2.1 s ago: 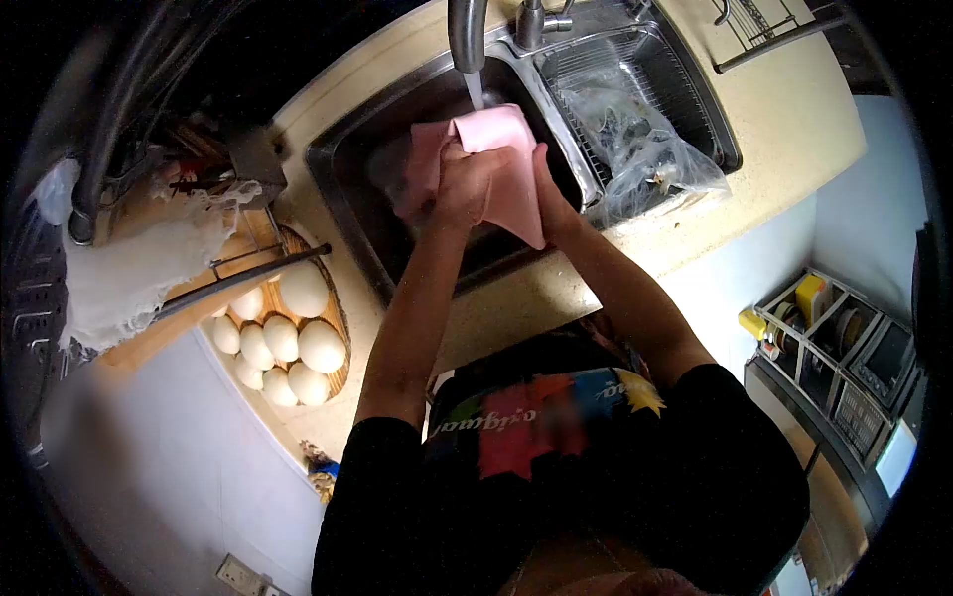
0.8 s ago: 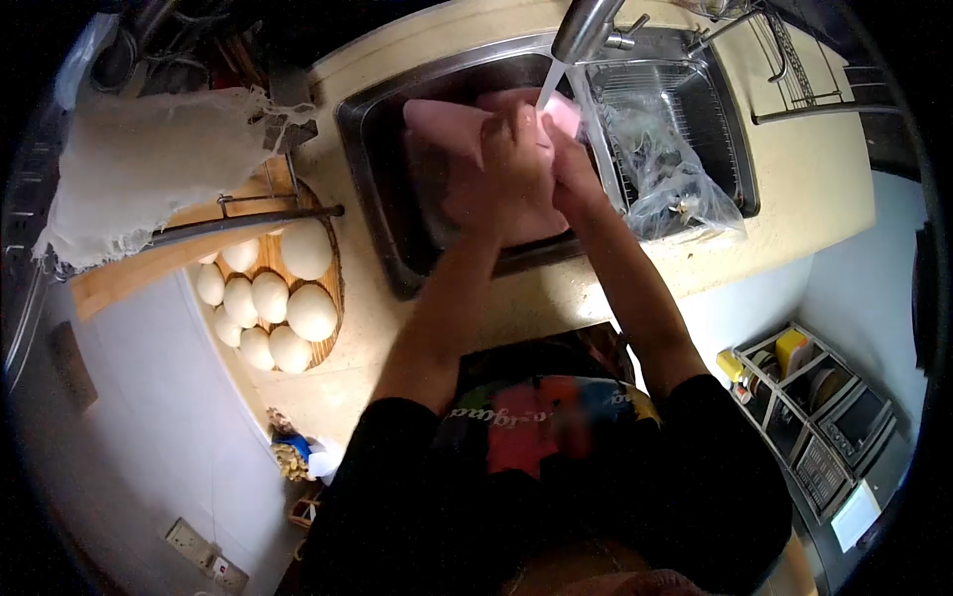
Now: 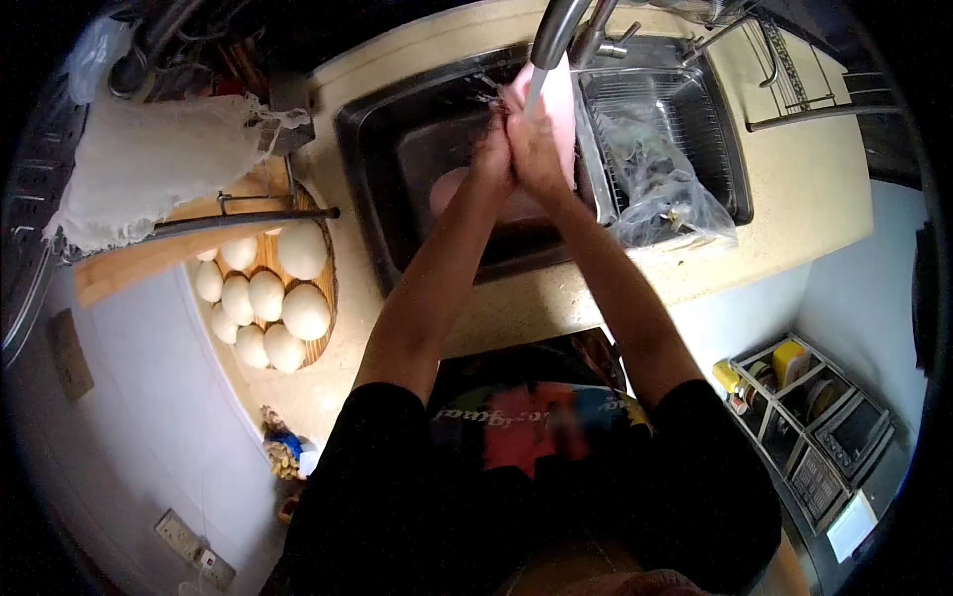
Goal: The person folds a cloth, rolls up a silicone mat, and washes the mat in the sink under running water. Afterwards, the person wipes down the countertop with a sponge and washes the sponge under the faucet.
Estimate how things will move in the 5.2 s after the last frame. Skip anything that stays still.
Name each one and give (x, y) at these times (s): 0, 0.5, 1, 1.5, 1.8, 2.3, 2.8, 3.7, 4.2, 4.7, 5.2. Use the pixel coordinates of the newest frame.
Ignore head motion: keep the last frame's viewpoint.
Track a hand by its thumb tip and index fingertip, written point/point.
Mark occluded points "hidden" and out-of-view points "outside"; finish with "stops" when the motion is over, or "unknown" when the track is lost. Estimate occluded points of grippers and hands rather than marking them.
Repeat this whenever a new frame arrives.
pink silicone mat: (548, 131) (525, 154) (542, 173) (526, 161) (493, 171) (512, 166) (520, 169) (531, 151) (561, 142) (499, 149) (475, 172)
left hand: (501, 103)/(533, 98) (501, 113)/(533, 102) (533, 123)/(550, 117) (519, 174)/(516, 164) (495, 128)/(508, 136) (521, 120)/(530, 122) (544, 113)/(529, 88) (545, 134)/(549, 114) (522, 202)/(524, 198) (481, 199)/(488, 197) (456, 231)/(432, 203)
right hand: (513, 120)/(513, 91) (522, 108)/(533, 85) (541, 113)/(530, 110) (563, 100)/(559, 114) (514, 126)/(504, 120) (528, 106)/(538, 91) (552, 145)/(550, 143) (572, 139)/(542, 129) (626, 114)/(592, 100) (493, 184)/(491, 153) (537, 157)/(556, 134)

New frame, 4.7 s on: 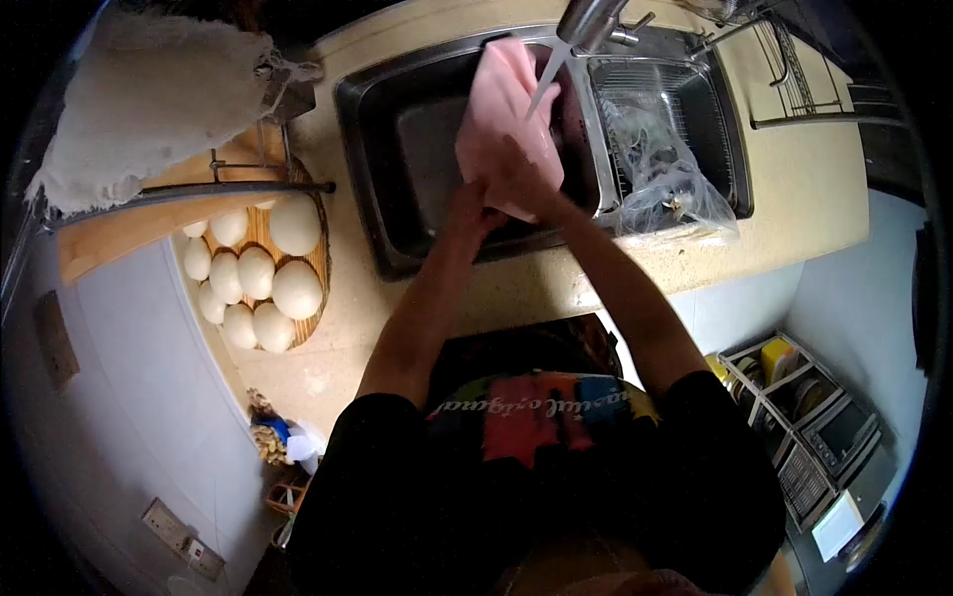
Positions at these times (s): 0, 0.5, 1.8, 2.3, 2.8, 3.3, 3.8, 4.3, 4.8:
pink silicone mat: (506, 127) (477, 151) (488, 176) (498, 168) (516, 156) (559, 143) (551, 128) (527, 122) (582, 131)
left hand: (485, 177)/(491, 176) (455, 211)/(431, 181) (517, 161)/(498, 155) (522, 136)/(521, 123) (512, 86)/(482, 88) (555, 71)/(534, 90) (518, 101)/(516, 110) (471, 104)/(488, 102) (551, 93)/(535, 100)
right hand: (500, 162)/(499, 131) (541, 139)/(561, 117) (528, 145)/(522, 135) (536, 103)/(522, 121) (565, 98)/(531, 112) (562, 53)/(543, 76) (514, 38)/(523, 48) (553, 111)/(534, 103) (557, 64)/(546, 58)

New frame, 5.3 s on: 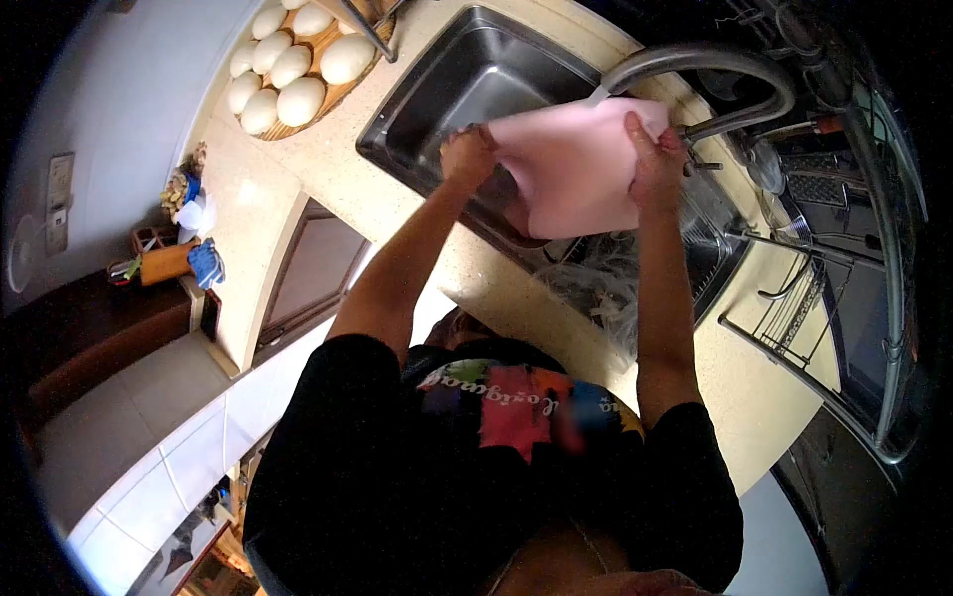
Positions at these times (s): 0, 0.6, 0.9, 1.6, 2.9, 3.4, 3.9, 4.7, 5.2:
pink silicone mat: (573, 167) (541, 183) (533, 171) (546, 127) (590, 158) (571, 161) (571, 148) (539, 110) (536, 164)
left hand: (500, 145)/(483, 138) (540, 171)/(551, 153) (533, 148)/(540, 127) (549, 108)/(554, 86) (607, 139)/(590, 112) (539, 110)/(548, 119) (565, 108)/(558, 122) (519, 44)/(533, 49) (549, 87)/(543, 94)
right hand: (634, 117)/(633, 110) (541, 139)/(543, 118) (524, 133)/(531, 136) (558, 159)/(563, 150) (567, 167)/(575, 153) (568, 158)/(584, 131) (705, 160)/(706, 162) (537, 190)/(604, 88) (554, 141)/(569, 110)

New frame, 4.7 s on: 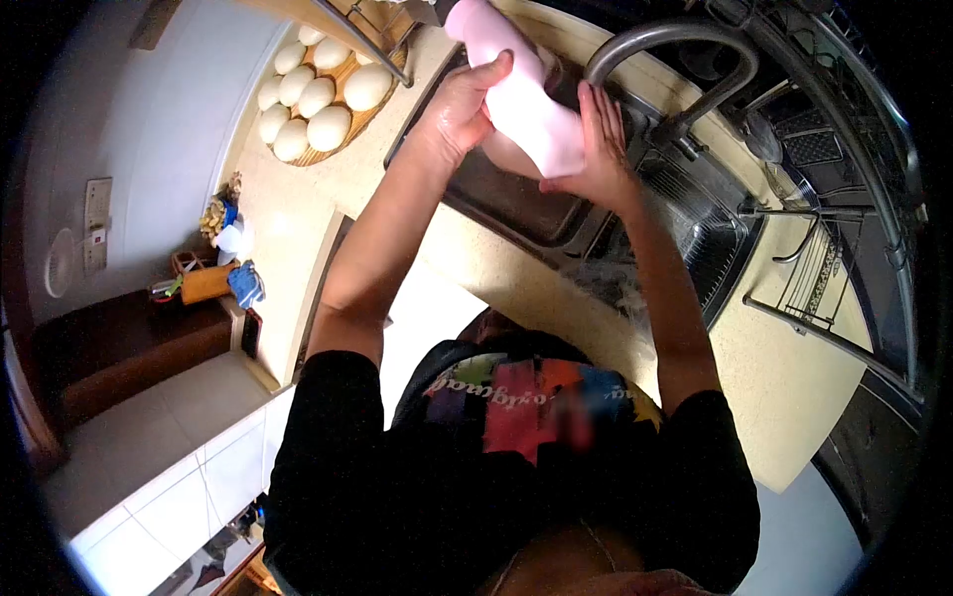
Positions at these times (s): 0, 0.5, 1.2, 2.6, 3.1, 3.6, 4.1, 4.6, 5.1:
pink silicone mat: (521, 101) (532, 144) (696, 198) (674, 210) (683, 212) (696, 215) stops
blue striped cleaning cloth: (246, 285) (246, 285) (246, 285) (246, 285) (246, 285) (248, 274) (332, 184) (370, 148) (649, 62)
left hand: (507, 55)/(522, 58) (540, 88)/(538, 96) (477, 211)/(475, 195) (451, 230)/(447, 215) (290, 265)/(264, 270) (264, 272)/(253, 270) (349, 215)/(342, 192) (335, 221)/(311, 192) (340, 222)/(330, 195)
right hand: (545, 182)/(587, 83) (559, 141)/(568, 110) (722, 228)/(736, 211) (674, 206)/(715, 162) (659, 222)/(702, 187) (514, 215)/(523, 182) (363, 215)/(374, 194) (388, 172)/(377, 159) (615, 64)/(664, 72)

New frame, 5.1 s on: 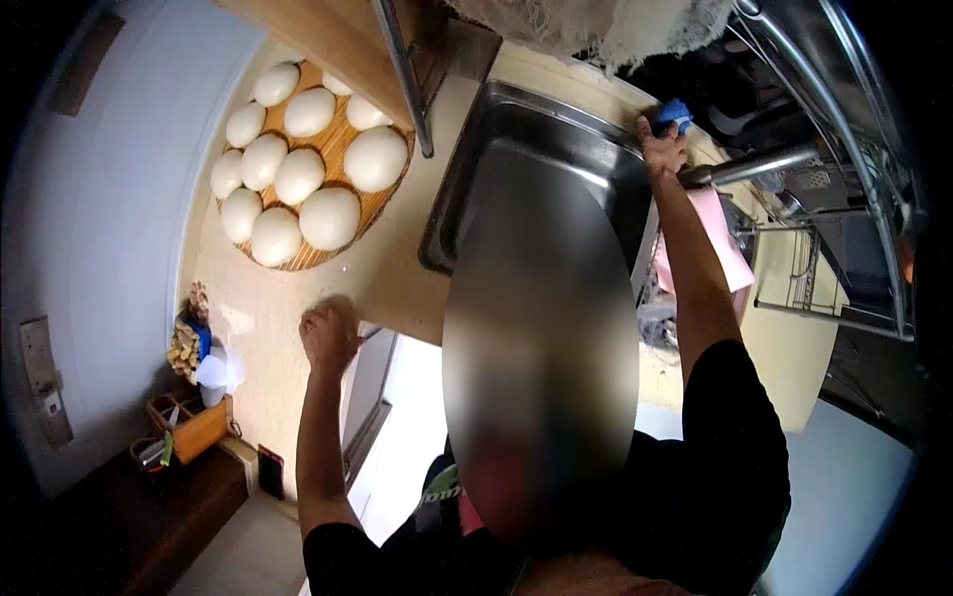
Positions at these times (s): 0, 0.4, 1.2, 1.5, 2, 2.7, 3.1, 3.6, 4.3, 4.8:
blue striped cleaning cloth: (672, 119) (584, 86) (608, 137) (487, 102) (439, 255) (656, 219) (591, 306) (709, 307) (579, 340) (582, 381)
right hand: (637, 122)/(679, 124) (560, 91)/(581, 85) (581, 126)/(614, 141) (461, 127)/(474, 122) (463, 269)/(447, 259) (641, 241)/(642, 230) (585, 304)/(587, 298) (706, 326)/(711, 307) (551, 355)/(582, 329) (593, 397)/(577, 382)

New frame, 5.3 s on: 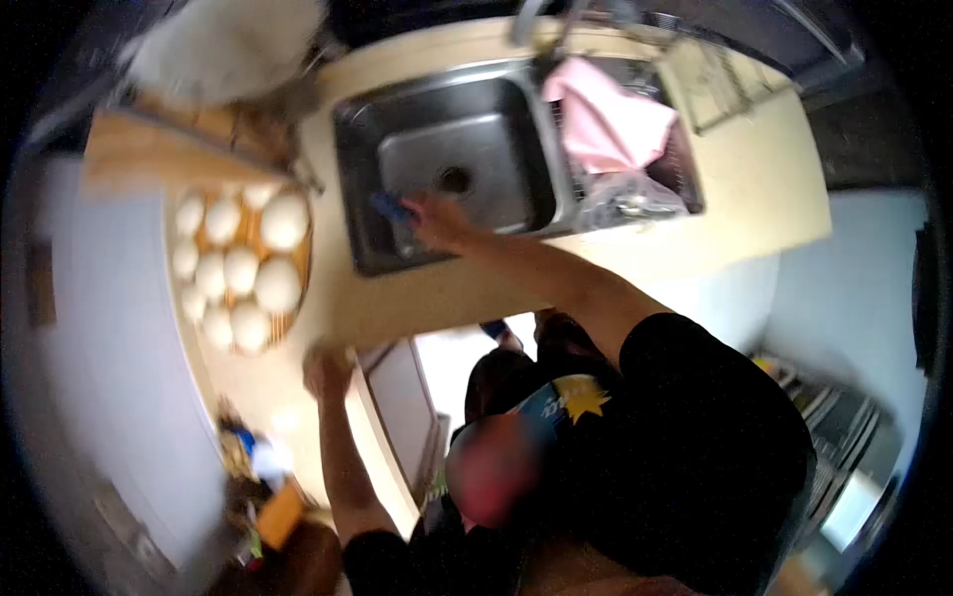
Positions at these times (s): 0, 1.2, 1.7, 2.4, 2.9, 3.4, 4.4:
blue striped cleaning cloth: (393, 209) (788, 212) (753, 167) (742, 111) (797, 96) (835, 215) (732, 108)
left hand: (349, 355)/(334, 347) (700, 249)/(685, 221) (738, 202)/(730, 174) (732, 204)/(713, 156) (729, 208)/(711, 158) (712, 214)/(689, 166) (729, 195)/(718, 154)
right hand: (415, 226)/(407, 204) (777, 216)/(780, 198) (748, 181)/(743, 160) (745, 126)/(742, 115) (792, 96)/(790, 88) (829, 206)/(836, 208) (728, 127)/(720, 105)

